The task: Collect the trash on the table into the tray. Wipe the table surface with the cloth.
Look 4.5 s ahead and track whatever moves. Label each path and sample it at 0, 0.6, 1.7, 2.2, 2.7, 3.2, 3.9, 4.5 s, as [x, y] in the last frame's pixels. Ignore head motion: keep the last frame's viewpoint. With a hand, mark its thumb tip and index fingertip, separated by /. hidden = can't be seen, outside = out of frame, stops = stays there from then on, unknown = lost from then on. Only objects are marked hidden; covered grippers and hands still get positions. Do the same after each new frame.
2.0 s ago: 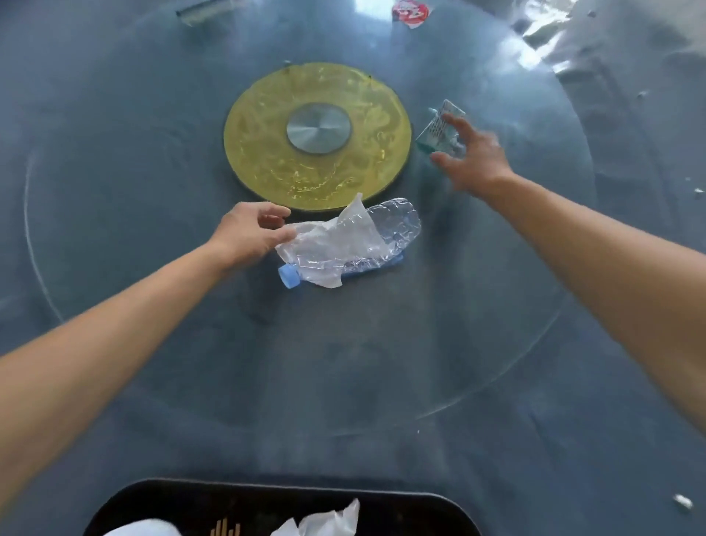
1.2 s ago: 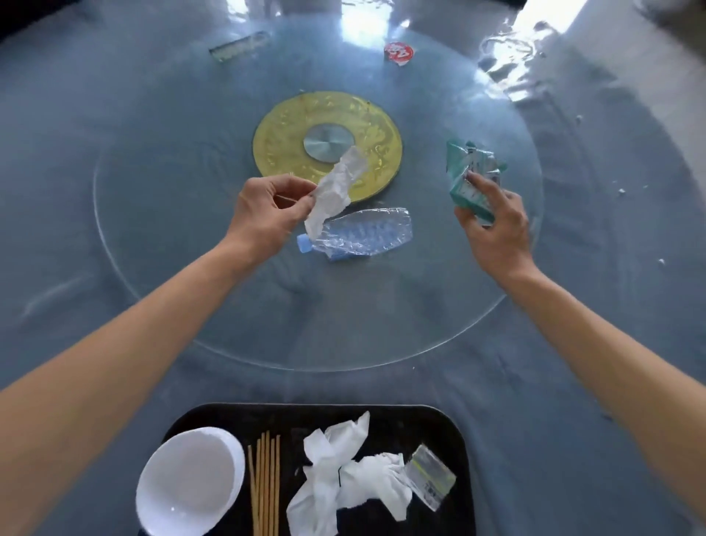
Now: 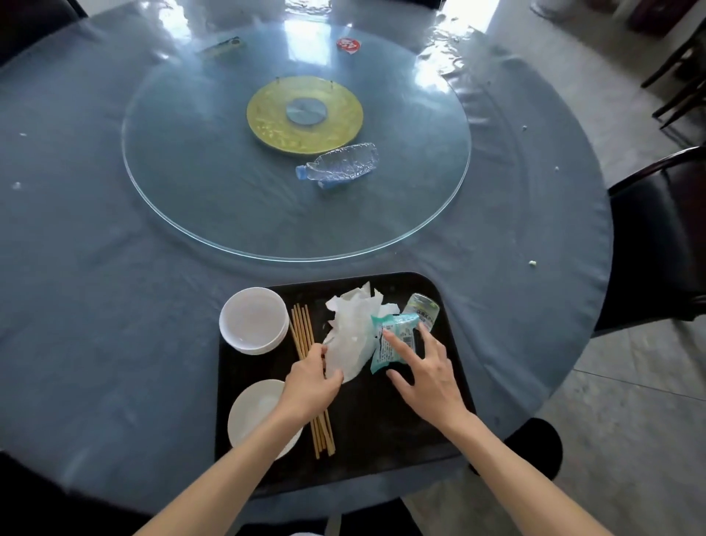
clear plastic bottle with blue cap: [340, 165] [340, 165] [364, 180] [401, 332] [400, 401] [407, 402] stops
left hand: [341, 368]/[331, 349] [329, 218]/[317, 186] [323, 200]/[319, 178] [342, 355]/[341, 326] [345, 422]/[346, 395] [421, 393]/[420, 336] [572, 435]/[607, 379] outside
right hand: [389, 374]/[388, 328] [382, 225]/[384, 182] [396, 172]/[408, 152] [439, 333]/[454, 305] [439, 404]/[451, 379] [480, 376]/[509, 338] [656, 486]/outside outside

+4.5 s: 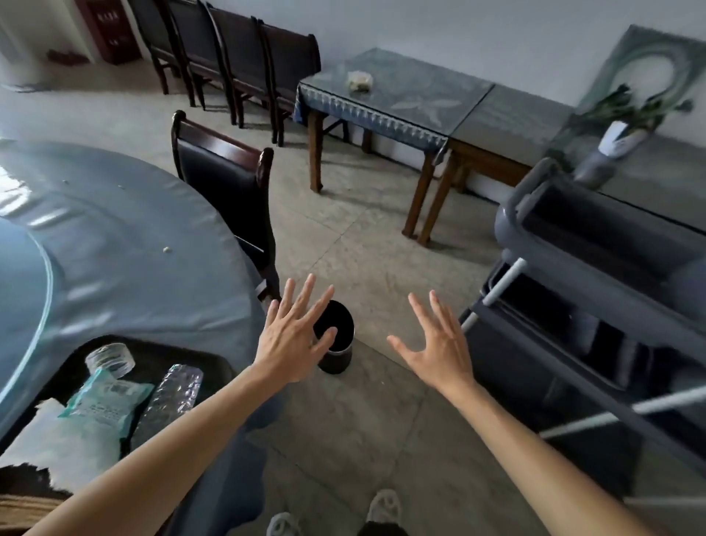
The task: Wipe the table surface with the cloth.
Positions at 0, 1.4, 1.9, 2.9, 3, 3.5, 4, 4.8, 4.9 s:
left hand: [335, 328]/[329, 286] outside outside outside outside outside outside unknown
right hand: [390, 335]/[414, 293] outside outside outside outside outside/[679, 502] outside unknown

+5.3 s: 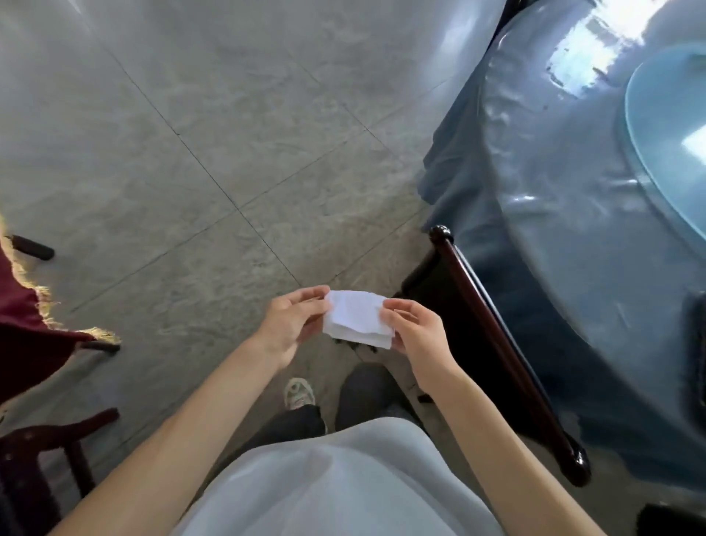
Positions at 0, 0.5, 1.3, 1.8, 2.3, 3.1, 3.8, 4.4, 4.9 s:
white cleaning cloth: [359, 317] [379, 182] [515, 95] [545, 73] [542, 94] [567, 90] [541, 137] [537, 138] [541, 109]
left hand: [330, 305]/[331, 291] [368, 156]/[371, 153] [519, 88]/[530, 89] [531, 65]/[543, 69] [538, 80]/[540, 83] [521, 40]/[516, 50] [524, 110]/[528, 101] [526, 133]/[528, 114] [536, 101]/[536, 86]
right hand: [383, 313]/[383, 306] [395, 193]/[393, 189] [517, 95]/[513, 100] [580, 81]/[577, 75] [583, 93]/[588, 112] [650, 146]/[646, 130] [572, 149]/[581, 149] [537, 127]/[564, 134] [542, 98]/[570, 102]

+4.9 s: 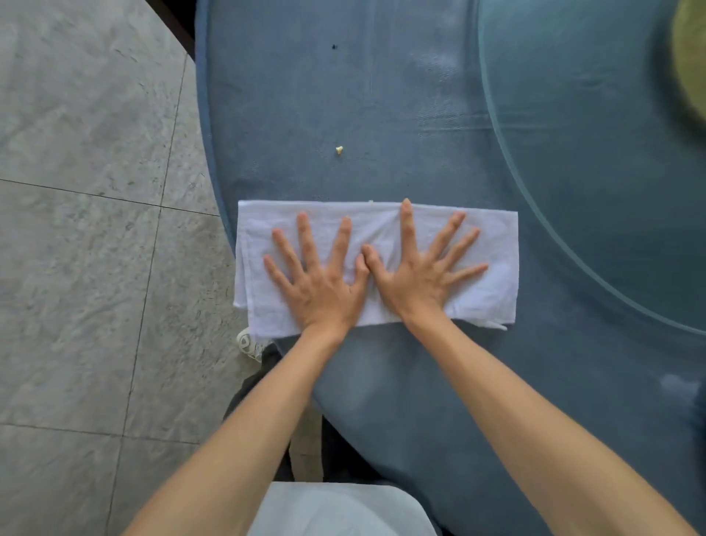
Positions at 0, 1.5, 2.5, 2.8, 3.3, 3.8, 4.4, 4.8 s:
white cleaning cloth: [377, 266] outside outside outside outside outside outside outside
left hand: [360, 257]/[341, 221] outside outside outside outside outside outside outside
right hand: [366, 247]/[411, 207] outside outside outside outside outside outside outside

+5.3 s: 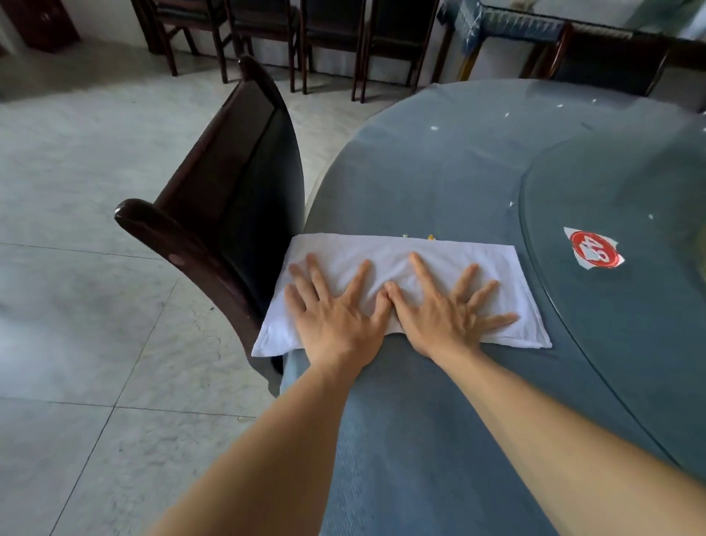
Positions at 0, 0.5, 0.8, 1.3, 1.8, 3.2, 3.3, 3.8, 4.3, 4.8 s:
white cleaning cloth: [402, 291] [397, 221] [402, 195] [421, 153] [439, 133] [534, 104] [538, 103] [580, 102] [637, 109] [684, 120]
left hand: [388, 290]/[362, 257] [386, 216]/[373, 192] [391, 190]/[382, 170] [413, 144]/[410, 131] [433, 122]/[435, 112] [533, 94]/[542, 91] [537, 93]/[546, 91] [577, 94]/[587, 92] [635, 101]/[647, 100] [683, 110]/[695, 113]
right hand: [389, 282]/[420, 252] [388, 213]/[421, 197] [394, 185]/[428, 176] [415, 142]/[449, 141] [437, 119]/[468, 123] [536, 93]/[564, 105] [540, 93]/[568, 105] [582, 92]/[608, 104] [641, 100]/[667, 112] [688, 109]/outside

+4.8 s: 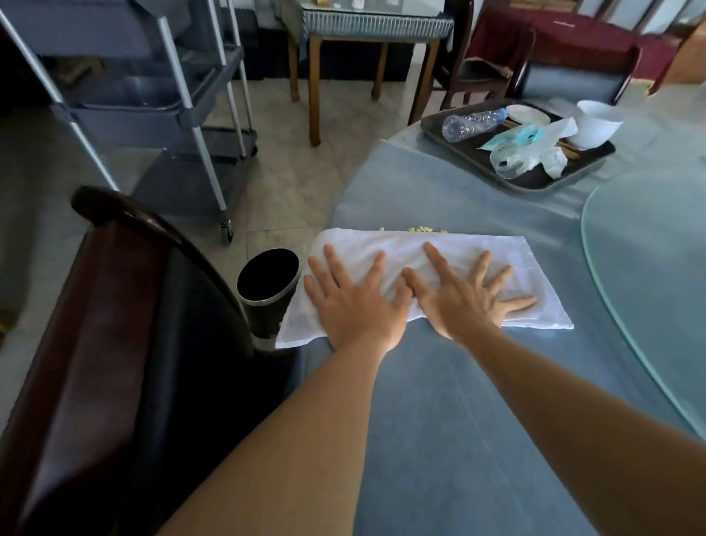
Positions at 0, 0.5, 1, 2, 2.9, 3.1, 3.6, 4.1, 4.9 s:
white cleaning cloth: [422, 281] [419, 233] [410, 231] [407, 228] [415, 220] [414, 215] [412, 219] [466, 126] [621, 202]
left hand: [407, 277]/[379, 249] [404, 229]/[388, 201] [400, 230]/[390, 210] [396, 242]/[392, 221] [335, 206]/[341, 227] [375, 176]/[376, 193] [412, 197]/[413, 186] [511, 112]/[503, 126] [564, 170]/[591, 163]
right hand: [405, 268]/[434, 243] [406, 221]/[437, 207] [408, 224]/[438, 205] [418, 221]/[449, 207] [398, 255]/[418, 253] [391, 254]/[412, 253] [409, 235]/[417, 259] [527, 131]/[562, 154] [567, 236]/[573, 233]

